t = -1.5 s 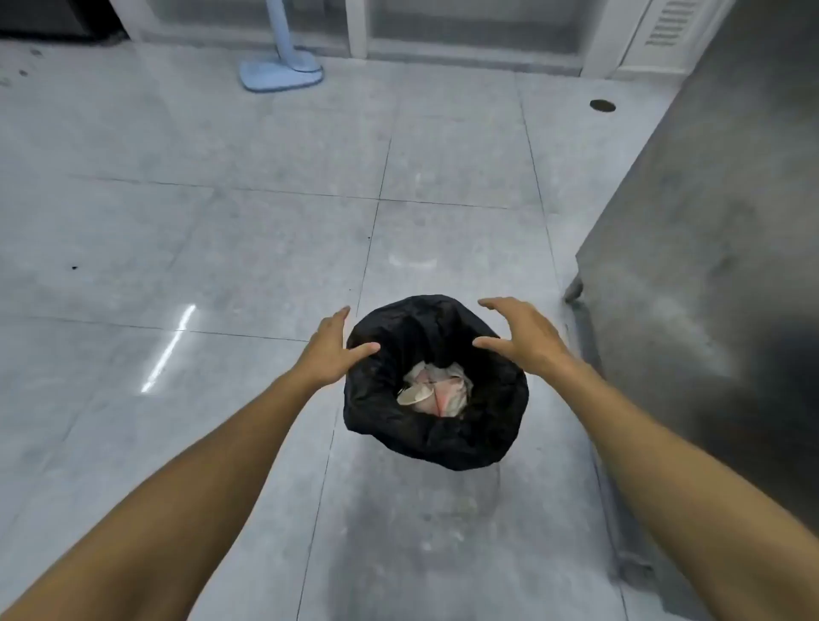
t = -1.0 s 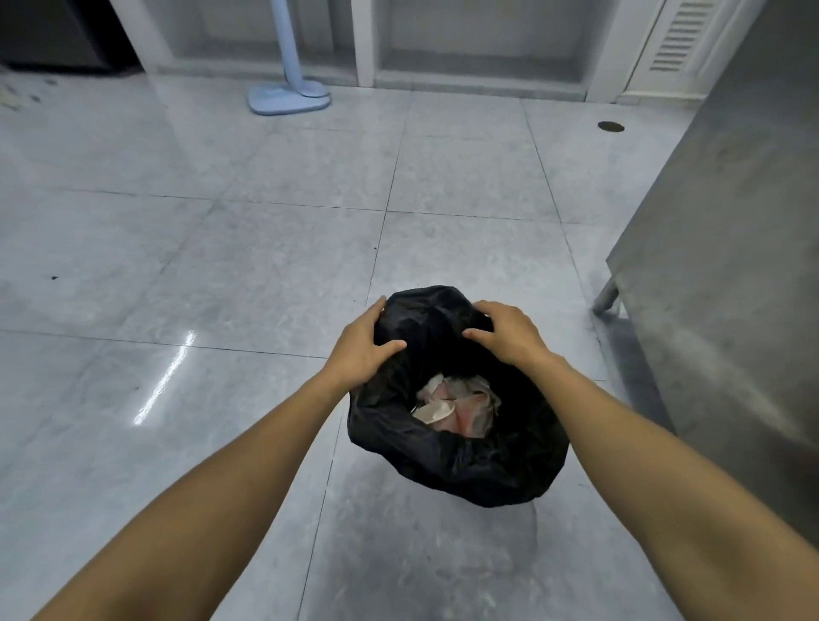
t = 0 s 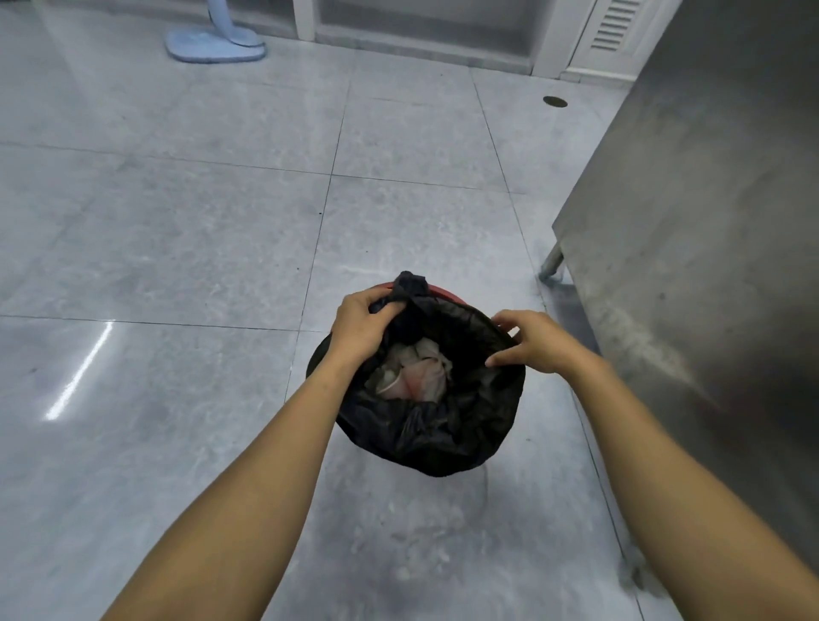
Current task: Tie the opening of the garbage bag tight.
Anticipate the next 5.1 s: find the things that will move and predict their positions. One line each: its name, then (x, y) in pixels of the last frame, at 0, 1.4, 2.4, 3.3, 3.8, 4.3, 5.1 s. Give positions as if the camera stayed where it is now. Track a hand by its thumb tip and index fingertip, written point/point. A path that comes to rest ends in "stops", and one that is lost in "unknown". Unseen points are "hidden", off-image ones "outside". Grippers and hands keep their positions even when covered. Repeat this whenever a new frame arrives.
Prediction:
left hand: (405, 302)/(406, 293) (430, 328)/(430, 322) (401, 349)/(394, 340) (403, 393)/(395, 385) (386, 333)/(373, 335) (398, 346)/(394, 335) (417, 362)/(412, 338)
right hand: (486, 365)/(484, 337) (448, 362)/(427, 308) (431, 341)/(427, 320) (426, 324)/(434, 315) (403, 364)/(405, 333) (408, 342)/(417, 338) (434, 358)/(418, 356)

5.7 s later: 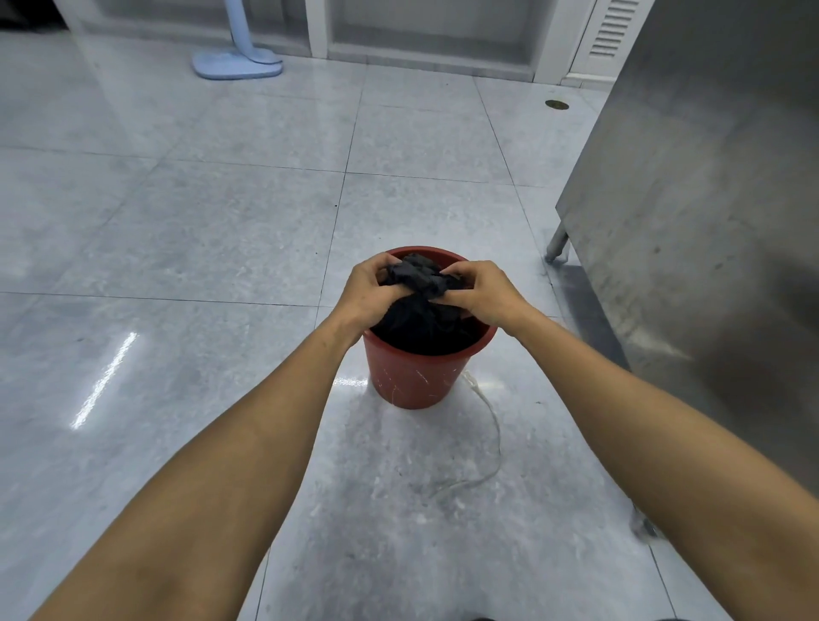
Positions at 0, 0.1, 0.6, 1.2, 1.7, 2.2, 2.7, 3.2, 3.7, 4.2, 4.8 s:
thin whitish plastic string: (499, 448) (499, 448) (499, 448) (499, 448) (499, 448) (499, 448) (499, 448) (499, 448) (501, 443) (523, 330) (491, 322)
left hand: (416, 288)/(410, 272) (421, 287)/(414, 273) (424, 294)/(416, 256) (407, 277)/(413, 260) (411, 287)/(405, 263) (429, 271)/(414, 264) (422, 282)/(416, 261) (429, 290)/(430, 266) (430, 300)/(431, 276) (427, 300)/(431, 285) (428, 302)/(437, 289)
right hand: (430, 296)/(432, 282) (431, 291)/(433, 285) (439, 284)/(435, 277) (417, 291)/(435, 268) (438, 280)/(428, 275) (415, 292)/(438, 276) (453, 278)/(460, 275) (512, 397)/(520, 403) (493, 443)/(508, 437) (528, 292)/(528, 297) (438, 282)/(427, 283)

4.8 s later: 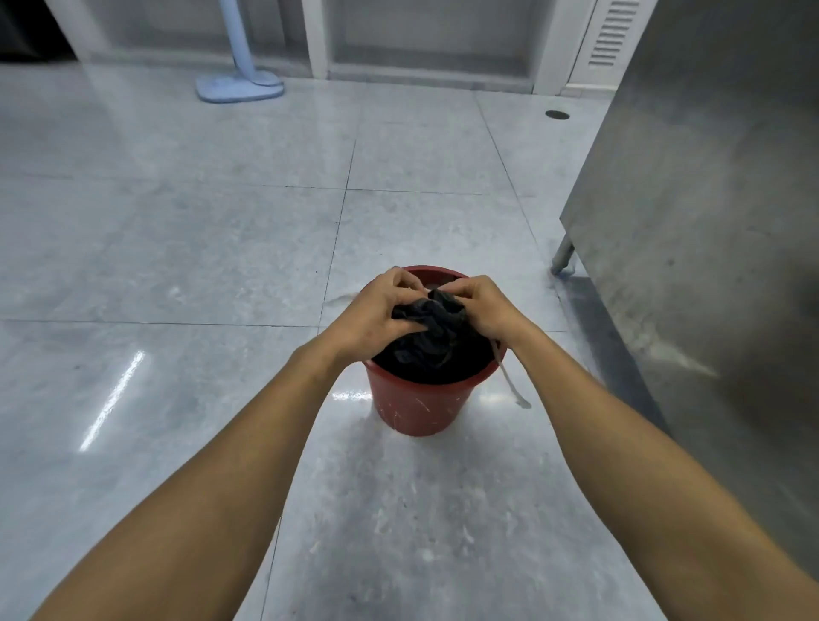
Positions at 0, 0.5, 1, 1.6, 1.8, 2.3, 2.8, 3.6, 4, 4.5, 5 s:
thin whitish plastic string: (494, 348) (499, 343) (425, 321) (431, 336) (433, 327) (443, 320) (435, 313) (429, 324) (436, 310) (431, 311) (433, 317)
left hand: (426, 325)/(436, 311) (425, 309)/(432, 296) (399, 277)/(393, 275) (394, 319)/(403, 303) (418, 325)/(424, 306) (430, 332)/(433, 317) (423, 320)/(427, 316) (417, 315)/(418, 318) (403, 304)/(416, 314) (425, 325)/(423, 340) (431, 330)/(429, 337)
right hand: (438, 303)/(426, 304) (448, 314)/(447, 307) (447, 328)/(433, 317) (451, 346)/(433, 339) (443, 328)/(440, 322) (449, 308)/(451, 308) (446, 317)/(441, 310) (435, 343)/(432, 343) (459, 299)/(460, 304) (436, 317)/(437, 305) (436, 303)/(432, 312)

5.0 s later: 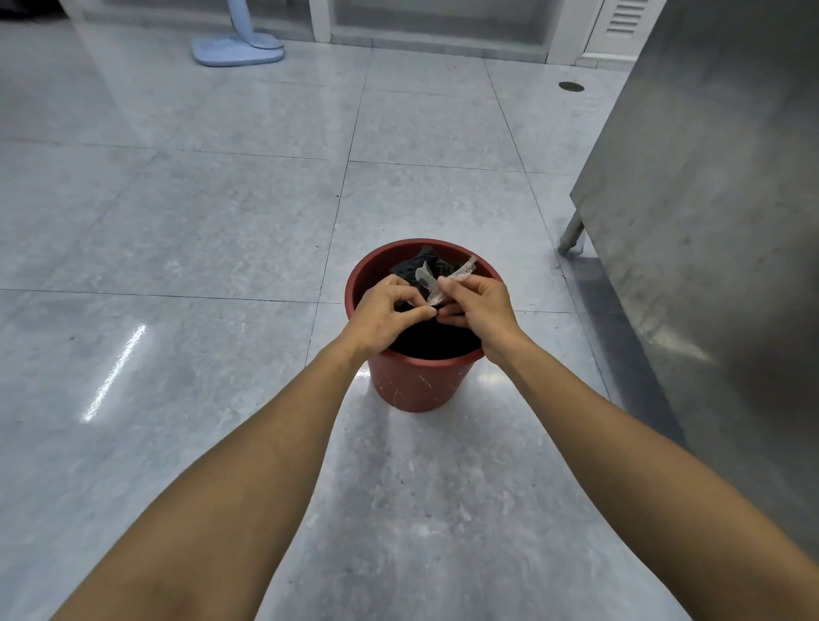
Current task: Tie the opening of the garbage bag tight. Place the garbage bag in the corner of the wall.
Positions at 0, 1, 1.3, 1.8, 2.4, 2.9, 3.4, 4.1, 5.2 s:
thin whitish plastic string: (436, 293) (431, 300) (430, 302) (422, 309) (430, 305) (425, 315) (433, 310) stops
left hand: (434, 307)/(431, 315) (432, 295)/(428, 279) (426, 300)/(426, 301) (363, 296)/(362, 296) (354, 285)/(351, 287) (376, 298)/(385, 279) (391, 269)/(381, 264) (402, 270)/(401, 269) unknown
right hand: (440, 279)/(435, 288) (445, 291)/(448, 292) (440, 298)/(448, 301) (485, 302)/(494, 305) (509, 298)/(517, 299) (476, 295)/(477, 286) (447, 285)/(452, 278) (458, 278)/(468, 284) unknown

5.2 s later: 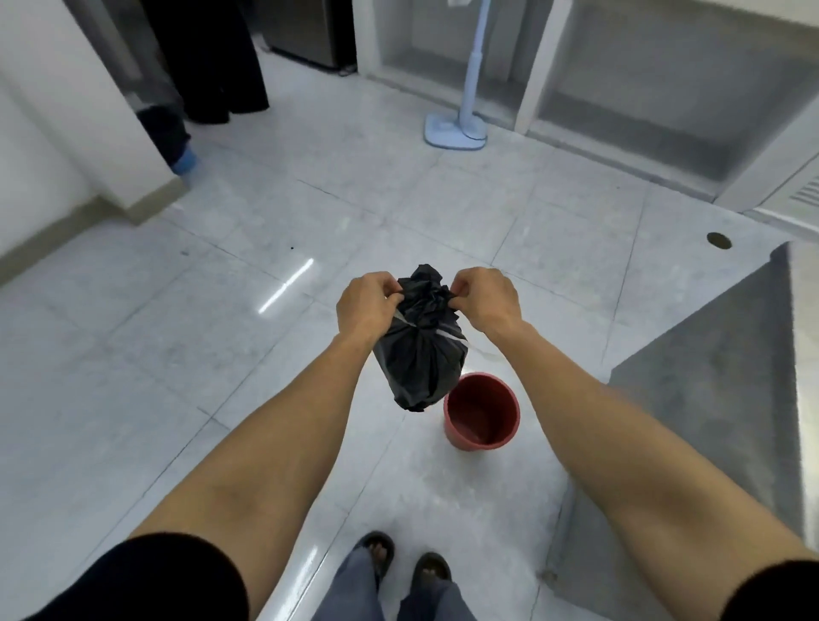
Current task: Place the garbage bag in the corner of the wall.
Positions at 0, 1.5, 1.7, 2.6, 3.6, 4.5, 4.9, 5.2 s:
black garbage bag: (420, 343) outside outside outside (58, 204) (48, 201) (43, 194) (43, 194)
left hand: (399, 294)/(402, 292) outside outside outside (40, 194)/(41, 193) (31, 187)/(29, 183) outside outside
right hand: (457, 305)/(453, 300) outside outside outside (68, 183)/(67, 186) (62, 179)/(66, 183) (44, 155)/(51, 153) (13, 88)/(26, 85)

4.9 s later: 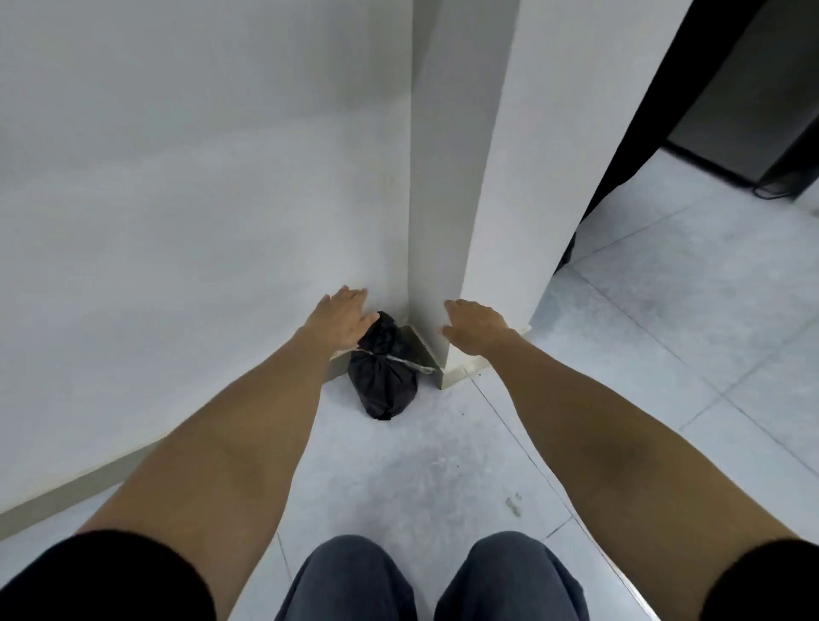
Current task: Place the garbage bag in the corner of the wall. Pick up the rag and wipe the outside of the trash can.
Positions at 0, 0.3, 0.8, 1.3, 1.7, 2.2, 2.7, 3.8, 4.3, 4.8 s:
left hand: (372, 312)/(362, 290) (427, 211)/(407, 189) unknown
right hand: (442, 323)/(449, 312) (554, 228)/(574, 219) unknown

